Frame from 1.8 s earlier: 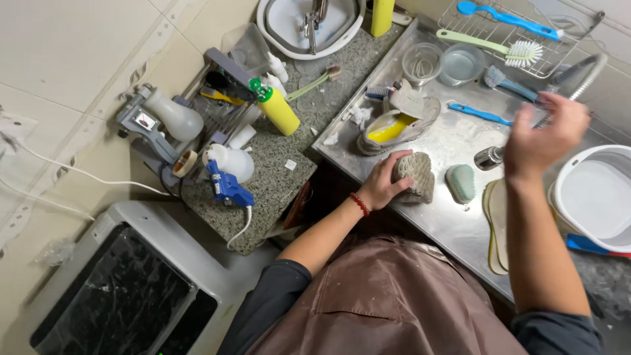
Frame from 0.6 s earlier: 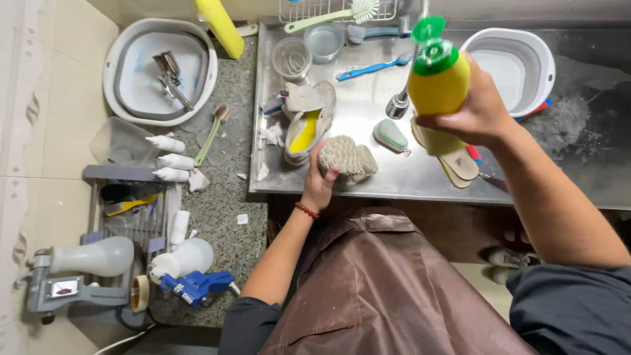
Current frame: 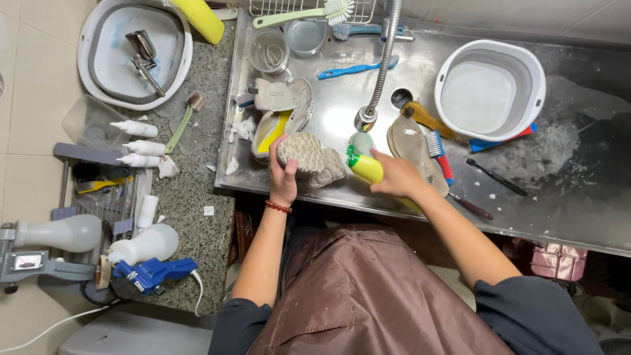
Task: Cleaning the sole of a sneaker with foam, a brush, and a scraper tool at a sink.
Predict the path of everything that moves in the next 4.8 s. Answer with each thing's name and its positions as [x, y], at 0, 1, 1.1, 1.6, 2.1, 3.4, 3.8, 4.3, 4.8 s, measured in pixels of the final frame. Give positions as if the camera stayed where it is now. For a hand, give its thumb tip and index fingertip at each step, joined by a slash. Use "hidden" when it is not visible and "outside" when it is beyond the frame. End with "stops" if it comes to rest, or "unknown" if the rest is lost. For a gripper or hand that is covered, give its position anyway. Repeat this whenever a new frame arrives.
beige sneaker with patterned sole: [311, 159] [300, 155] [299, 155] [298, 156] [306, 158] [318, 168] [341, 162] [344, 165] [349, 173]
yellow detergent bottle with green cap: [380, 176] [420, 153] [425, 157] [431, 170] [551, 165] [578, 189] stops
white scrub brush with teal bristles: [361, 143] [361, 143] [361, 143] [361, 143] [361, 143] [370, 165] [373, 158] [371, 170] [371, 156]
left hand: [294, 159]/[286, 136] [291, 161]/[288, 134] [289, 161]/[286, 133] [288, 160]/[287, 134] [292, 161]/[290, 135] [291, 158]/[304, 142] [323, 150]/[337, 138] [326, 148]/[342, 140] [333, 156]/[346, 151]
right hand: [373, 188]/[372, 148] [401, 157]/[396, 151] [403, 159]/[400, 155] [410, 168]/[406, 162] [539, 160]/[566, 155] [366, 178]/[386, 155] [365, 173]/[392, 145] [367, 171]/[383, 145] [359, 161]/[375, 139]

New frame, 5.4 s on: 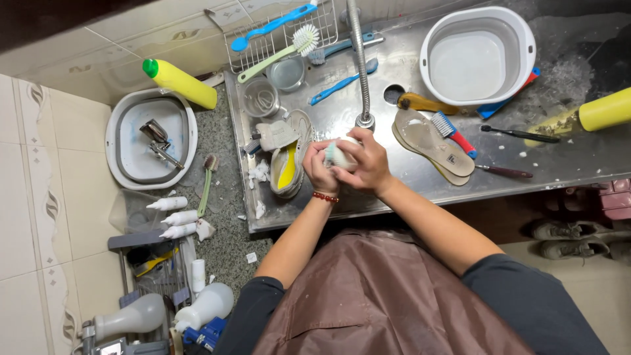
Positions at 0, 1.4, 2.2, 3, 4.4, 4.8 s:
beige sneaker with patterned sole: [340, 168] [342, 168] [334, 156] [335, 163] [330, 159] [335, 163]
white scrub brush with teal bristles: [341, 155] [349, 150] [356, 160] [368, 153] [343, 169] [365, 175]
left hand: [321, 151]/[332, 147] [325, 149]/[339, 142] [314, 147]/[324, 143] [306, 156]/[318, 150] [314, 157]/[324, 149] [308, 157]/[320, 147]
right hand: [334, 168]/[341, 142] [343, 161]/[346, 133] [347, 167]/[353, 145] [359, 156]/[364, 136] [334, 185]/[338, 158] [356, 180]/[359, 158]

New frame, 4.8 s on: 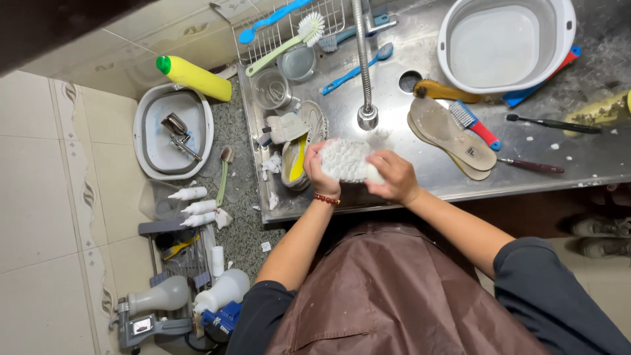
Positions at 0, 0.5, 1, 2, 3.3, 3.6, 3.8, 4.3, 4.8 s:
beige sneaker with patterned sole: [345, 161] [338, 175] [344, 166] [332, 161] [358, 146] [359, 165] [355, 158] [339, 166] [359, 170]
white scrub brush with teal bristles: [374, 174] [344, 163] [382, 155] [364, 165] [386, 155] [378, 162] [374, 179] [343, 172] [362, 168]
left hand: [318, 155]/[329, 145] [324, 163]/[332, 159] [313, 164]/[321, 158] [302, 157]/[311, 154] [357, 137]/[365, 134] [344, 150]/[354, 147] [332, 149]/[343, 144] [320, 154]/[334, 151] [345, 155]/[364, 154]
right hand: [365, 179]/[368, 157] [336, 171]/[340, 143] [377, 157]/[379, 141] [358, 169]/[360, 150] [376, 171]/[396, 138] [367, 173]/[383, 145] [359, 185]/[374, 157] [331, 186]/[344, 157] [359, 166]/[373, 138]

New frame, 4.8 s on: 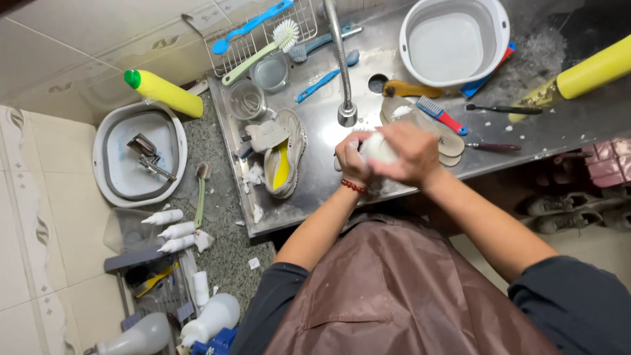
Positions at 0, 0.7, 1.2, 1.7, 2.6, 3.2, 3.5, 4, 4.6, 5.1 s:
beige sneaker with patterned sole: [369, 158] [371, 154] [358, 151] [353, 145] [356, 142] [353, 146] [353, 139] [351, 141] [346, 156] [343, 168]
white scrub brush with teal bristles: [380, 149] [399, 134] [381, 132] [384, 142] [383, 137] [370, 155] [363, 151] [358, 156] [372, 141] [364, 148]
left hand: [354, 144]/[371, 142] [362, 131]/[369, 132] [368, 161]/[354, 138] [357, 169]/[345, 148] [361, 170]/[352, 150] [361, 174]/[349, 155] [358, 169]/[347, 152] [363, 169]/[347, 153] [355, 180]/[340, 166] [347, 192]/[335, 183]
right hand: [377, 148]/[388, 117] [386, 143]/[395, 116] [382, 136]/[386, 99] [374, 155]/[379, 127] [380, 139]/[389, 112] [371, 154]/[379, 124] [363, 170]/[362, 134] [362, 176]/[353, 146] [366, 163]/[361, 137] [365, 154]/[363, 134]

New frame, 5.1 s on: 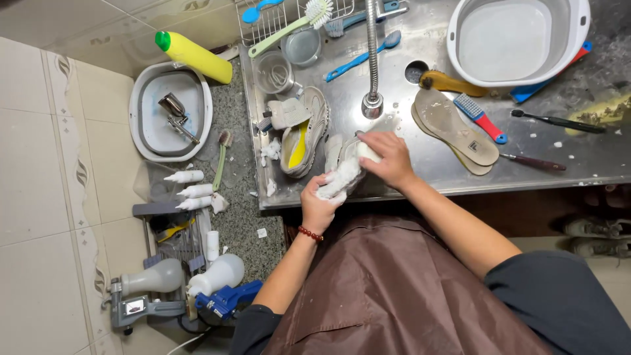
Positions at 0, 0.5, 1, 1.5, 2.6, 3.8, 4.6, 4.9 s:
beige sneaker with patterned sole: [344, 168] [344, 168] [355, 149] [364, 142] [377, 151] [370, 170] [368, 178] [359, 171]
white scrub brush with teal bristles: [368, 152] [375, 149] [369, 134] [393, 129] [414, 151] [388, 148] [354, 145] [368, 145]
left hand: [343, 193]/[333, 181] [340, 193]/[328, 181] [347, 144]/[348, 124] [360, 136]/[371, 124] [382, 162]/[379, 129] [393, 168]/[374, 138] [379, 158]/[371, 136] [370, 165]/[358, 143]
right hand: [368, 157]/[369, 136] [373, 152]/[376, 131] [374, 133]/[378, 109] [380, 137]/[394, 117] [429, 135]/[410, 130] [383, 159]/[379, 124] [357, 162]/[350, 128] [364, 160]/[364, 128]

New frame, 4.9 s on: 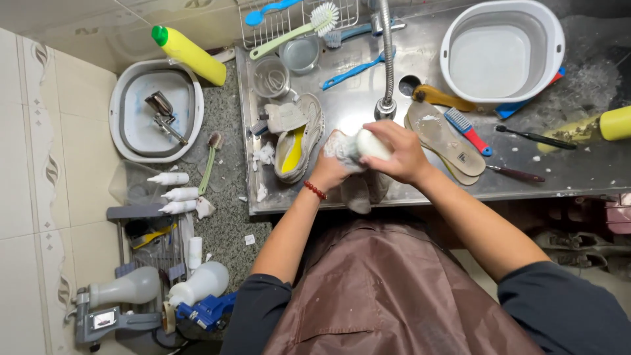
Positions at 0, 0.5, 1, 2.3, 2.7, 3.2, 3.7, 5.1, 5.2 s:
beige sneaker with patterned sole: [357, 174] [367, 179] [369, 172] [363, 171] [367, 177] [369, 174] [366, 170] [376, 169] [377, 167]
white scrub brush with teal bristles: [371, 146] [368, 146] [382, 140] [387, 149] [377, 147] [368, 141] [402, 155] [413, 155] [400, 157]
left hand: [368, 167]/[357, 146] [372, 167]/[363, 144] [389, 163]/[378, 136] [355, 163]/[349, 148] [362, 161]/[356, 147] [363, 161]/[353, 144] [351, 163]/[343, 145] [366, 178]/[355, 146] [369, 182]/[359, 142]
right hand: [366, 160]/[368, 129] [363, 160]/[360, 125] [376, 152]/[367, 126] [383, 156]/[381, 136] [375, 151]/[376, 125] [364, 150]/[361, 122] [401, 161]/[397, 144] [402, 163]/[400, 146] [397, 161]/[400, 145]

